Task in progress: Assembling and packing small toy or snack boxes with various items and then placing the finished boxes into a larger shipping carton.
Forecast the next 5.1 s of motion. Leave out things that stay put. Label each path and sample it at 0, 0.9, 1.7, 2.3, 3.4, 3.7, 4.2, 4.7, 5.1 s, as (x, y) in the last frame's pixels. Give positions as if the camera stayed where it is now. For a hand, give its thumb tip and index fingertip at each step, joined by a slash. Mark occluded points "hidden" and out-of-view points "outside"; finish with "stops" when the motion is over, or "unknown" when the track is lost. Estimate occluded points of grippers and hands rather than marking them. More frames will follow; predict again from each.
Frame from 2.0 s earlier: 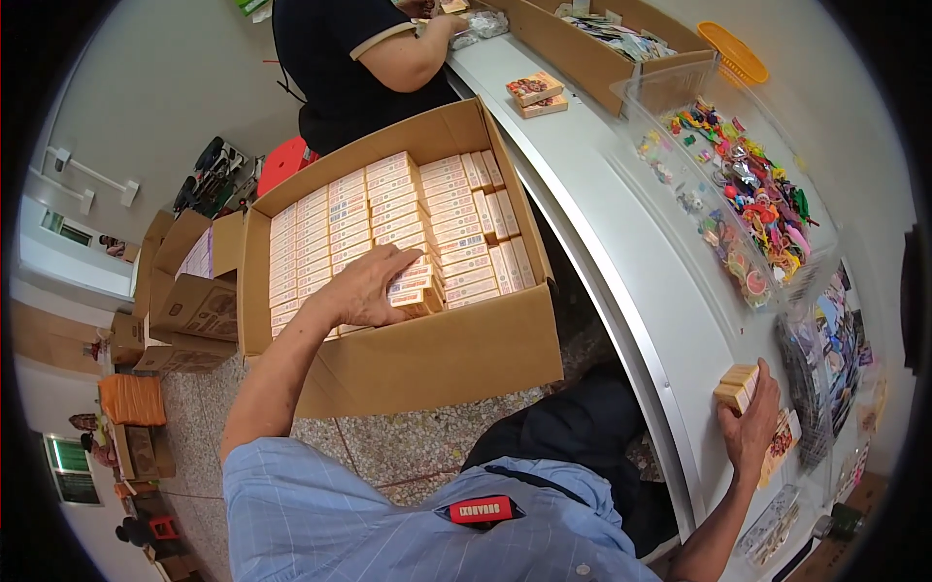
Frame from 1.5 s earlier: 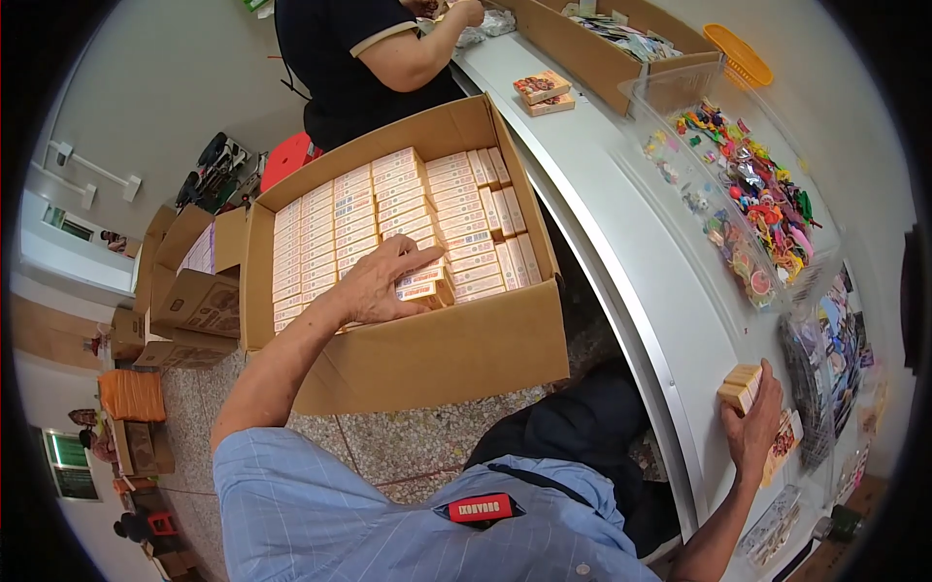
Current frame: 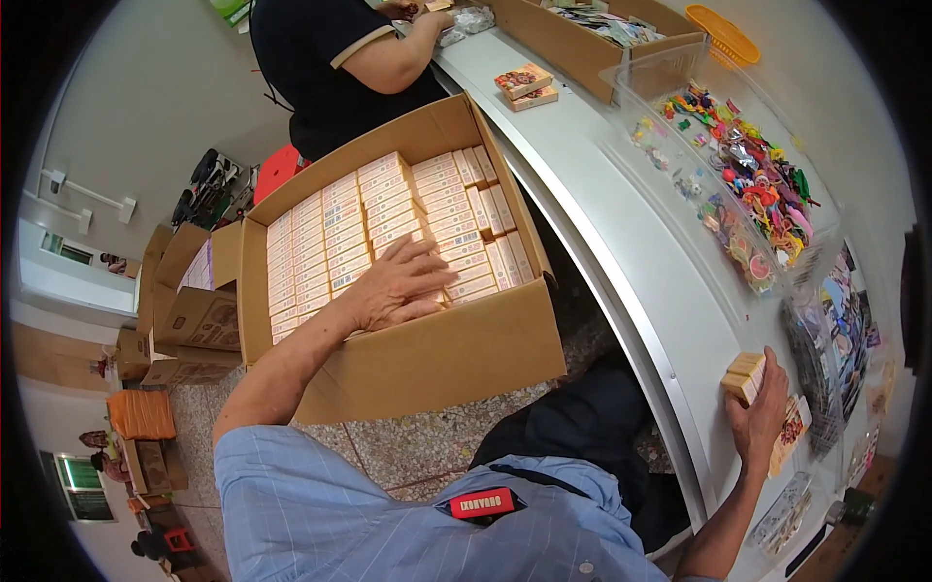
stack of small orange boxes: (744, 377) (745, 378) (712, 358) (736, 366) (445, 155) (429, 156) (439, 157) (442, 156) (430, 155)
left hand: (436, 310)/(444, 275) (452, 242)/(431, 228) (657, 367)/(722, 297) (702, 384)/(726, 344) (448, 180)/(440, 134) (432, 178)/(425, 137) (424, 173)/(426, 149) (442, 165)/(450, 142) (440, 176)/(448, 158)
right hand: (739, 397)/(771, 348) (739, 398)/(772, 349) (706, 381)/(737, 312) (752, 363)/(761, 329) (721, 380)/(735, 355) (719, 384)/(731, 359) (717, 385)/(728, 364) (716, 384)/(725, 367) (714, 385)/(722, 368)

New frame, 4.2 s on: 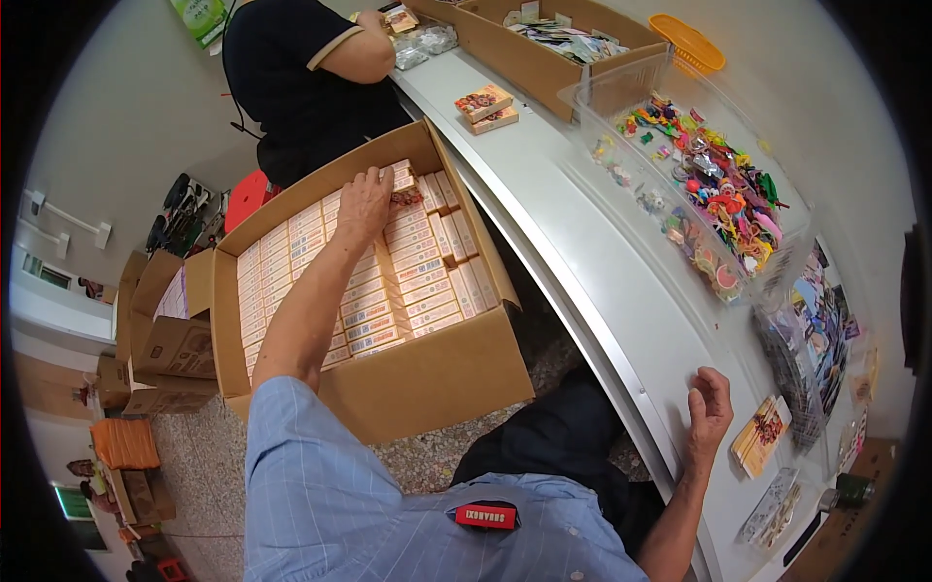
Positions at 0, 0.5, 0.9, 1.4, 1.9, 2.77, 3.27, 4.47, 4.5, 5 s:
orange cartoon-printed box: (760, 434) (760, 434) (760, 434) (760, 434) (755, 428) (772, 433) (773, 432) (697, 423) (699, 423) (704, 434)
left hand: (386, 199)/(387, 175) (403, 192)/(411, 168) (402, 202)/(410, 184) (439, 222)/(443, 188) (737, 424)/(729, 396) (748, 436)/(747, 422) (753, 415)/(750, 405) (711, 415)/(715, 378) (709, 414)/(713, 376) (710, 421)/(721, 382)
right hand: (690, 394)/(700, 372) (688, 393)/(697, 376) (687, 393)/(693, 376) (758, 457)/(779, 451) (758, 433)/(762, 442) (783, 450)/(776, 452) (788, 455)/(780, 453) (701, 435)/(694, 424) (702, 435)/(698, 421) (721, 429)/(742, 413)

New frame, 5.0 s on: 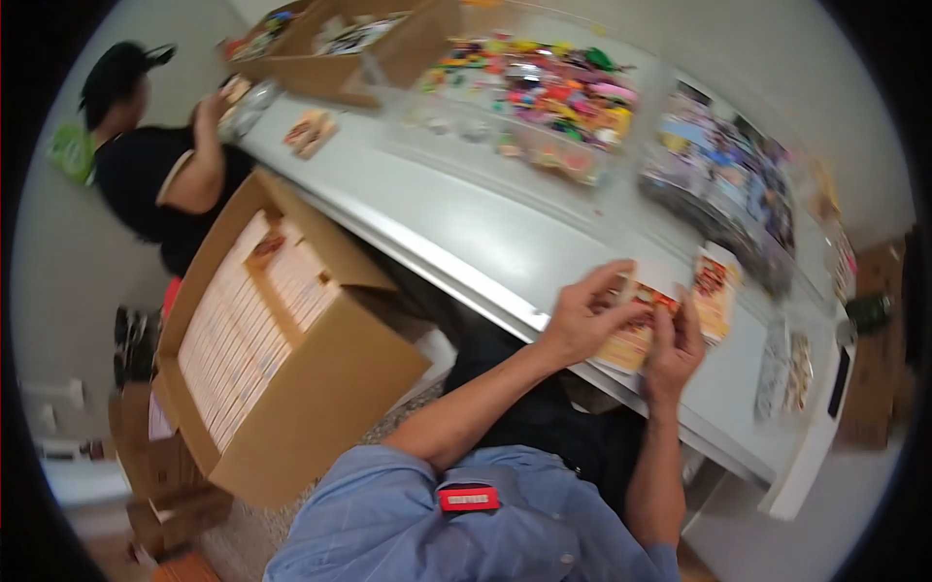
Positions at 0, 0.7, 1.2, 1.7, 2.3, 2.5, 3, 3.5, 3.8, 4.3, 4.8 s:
orange cartoon-printed box: (635, 326) (611, 341) (615, 338) (619, 347) (619, 353) (627, 323) (611, 338) (613, 338) (613, 339) (616, 341) (615, 347)
left hand: (633, 310)/(626, 264) (608, 324)/(617, 294) (599, 326)/(613, 309) (614, 322)/(622, 303) (622, 322)/(626, 307) (632, 295)/(637, 278) (618, 300)/(622, 295) (619, 302)/(621, 297) (619, 304)/(620, 300) (616, 309)/(622, 307) (608, 335)/(622, 319)
right hand: (655, 312)/(672, 285) (640, 329)/(648, 320) (629, 340)/(632, 327) (643, 334)/(644, 318) (647, 333)/(643, 326) (655, 309)/(653, 301) (639, 316)/(636, 308) (642, 317)/(639, 311) (643, 318)/(640, 311) (645, 322)/(640, 316) (639, 349)/(639, 330)

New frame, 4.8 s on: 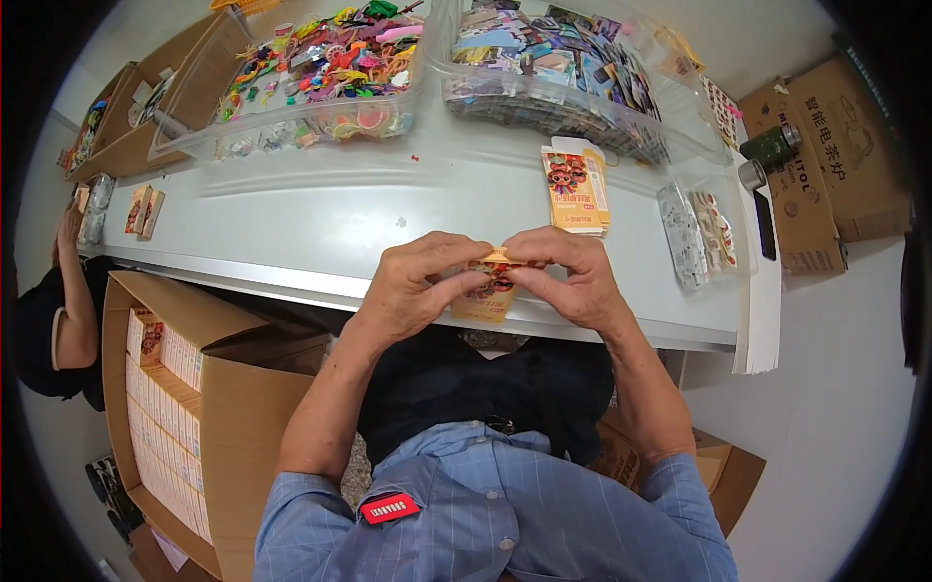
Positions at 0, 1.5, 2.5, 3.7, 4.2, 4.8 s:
orange cartoon-printed box: (486, 285) (480, 224) (489, 232) (471, 233) (481, 235) (481, 242)
printed picture card: hidden (552, 78) (507, 195) (471, 212) (483, 213) (470, 225)
small cartoon sticker: hidden hidden hidden (708, 205) (720, 208) (471, 250)
left hand: (478, 275)/(487, 252) (472, 256)/(444, 210) (467, 253)/(456, 199) (458, 251)/(438, 193) (465, 251)/(447, 193) (464, 264)/(453, 205)
right hand: (519, 276)/(510, 257) (553, 88)/(562, 69) (536, 184)/(527, 176) (708, 203)/(708, 202) (723, 198)/(728, 203) (496, 243)/(493, 230)

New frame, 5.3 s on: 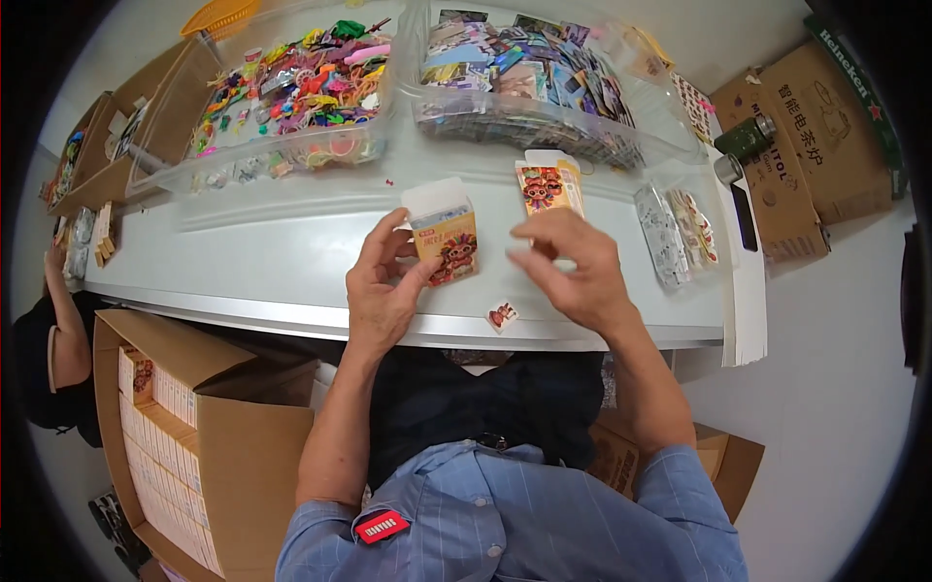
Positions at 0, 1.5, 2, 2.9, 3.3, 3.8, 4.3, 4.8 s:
orange cartoon-printed box: (444, 242) (452, 260) (454, 259) (471, 267) (477, 266) (475, 264) (466, 247) (455, 241)
printed picture card: (440, 218) (449, 241) (451, 240) (465, 251) (475, 251) (475, 245) (465, 229) (452, 222)
small silvery packet: hidden (674, 241) (693, 234) (480, 249) hidden hidden hidden hidden
orange and pink loop toy: hidden hidden hidden hidden hidden (348, 75) (341, 52) (398, 39)
left hand: (437, 263)/(409, 210) (438, 283)/(417, 225) (438, 282)/(415, 223) (451, 290)/(438, 234) (455, 291)/(442, 234) (461, 286)/(447, 230) (457, 277)/(436, 220) (445, 266)/(418, 212)
right hand: (520, 258)/(517, 238) (681, 240)/(685, 243) (700, 238)/(699, 247) (509, 248)/(493, 232) (490, 177)/(479, 165) (371, 87)/(367, 88) (341, 44)/(355, 40) (400, 7)/(403, 22)

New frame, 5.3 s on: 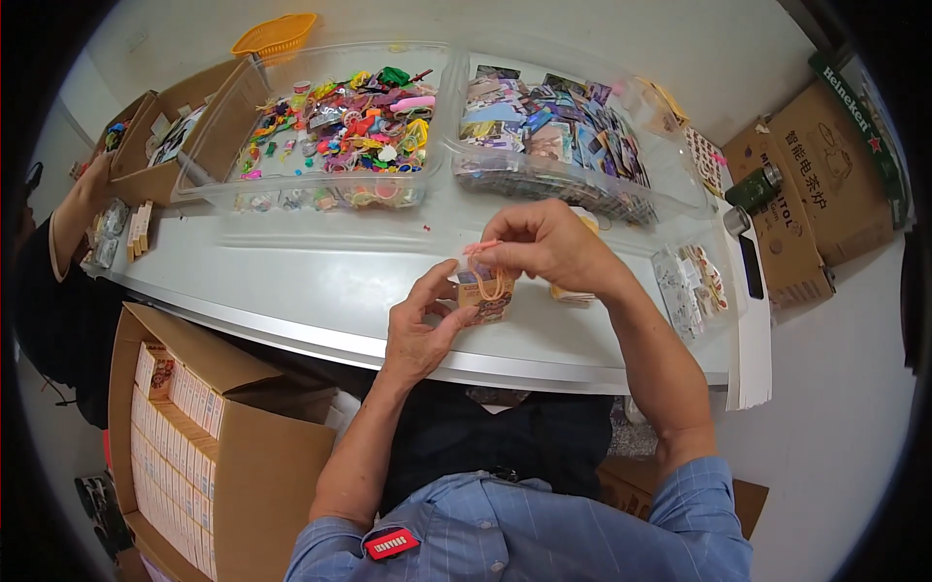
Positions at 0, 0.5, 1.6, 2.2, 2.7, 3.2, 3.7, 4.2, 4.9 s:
orange cartoon-printed box: (485, 294) (481, 295) (488, 296) (486, 333) (492, 338) (487, 341) (484, 339) (364, 276) (355, 284)
left hand: (472, 311)/(453, 260) (474, 313)/(453, 261) (475, 316)/(485, 281) (475, 325)/(480, 305) (475, 335)/(484, 315) (471, 320)/(482, 309) (474, 335)/(482, 317) (389, 270)/(368, 240) (546, 249)/(528, 235)
right hand: (486, 257)/(485, 256) (492, 308)/(478, 280) (512, 293)/(501, 277) (510, 329)/(505, 312) (511, 334)/(501, 316) (513, 330)/(502, 314) (504, 341)/(501, 319) (579, 263)/(611, 240) (608, 252)/(603, 254)

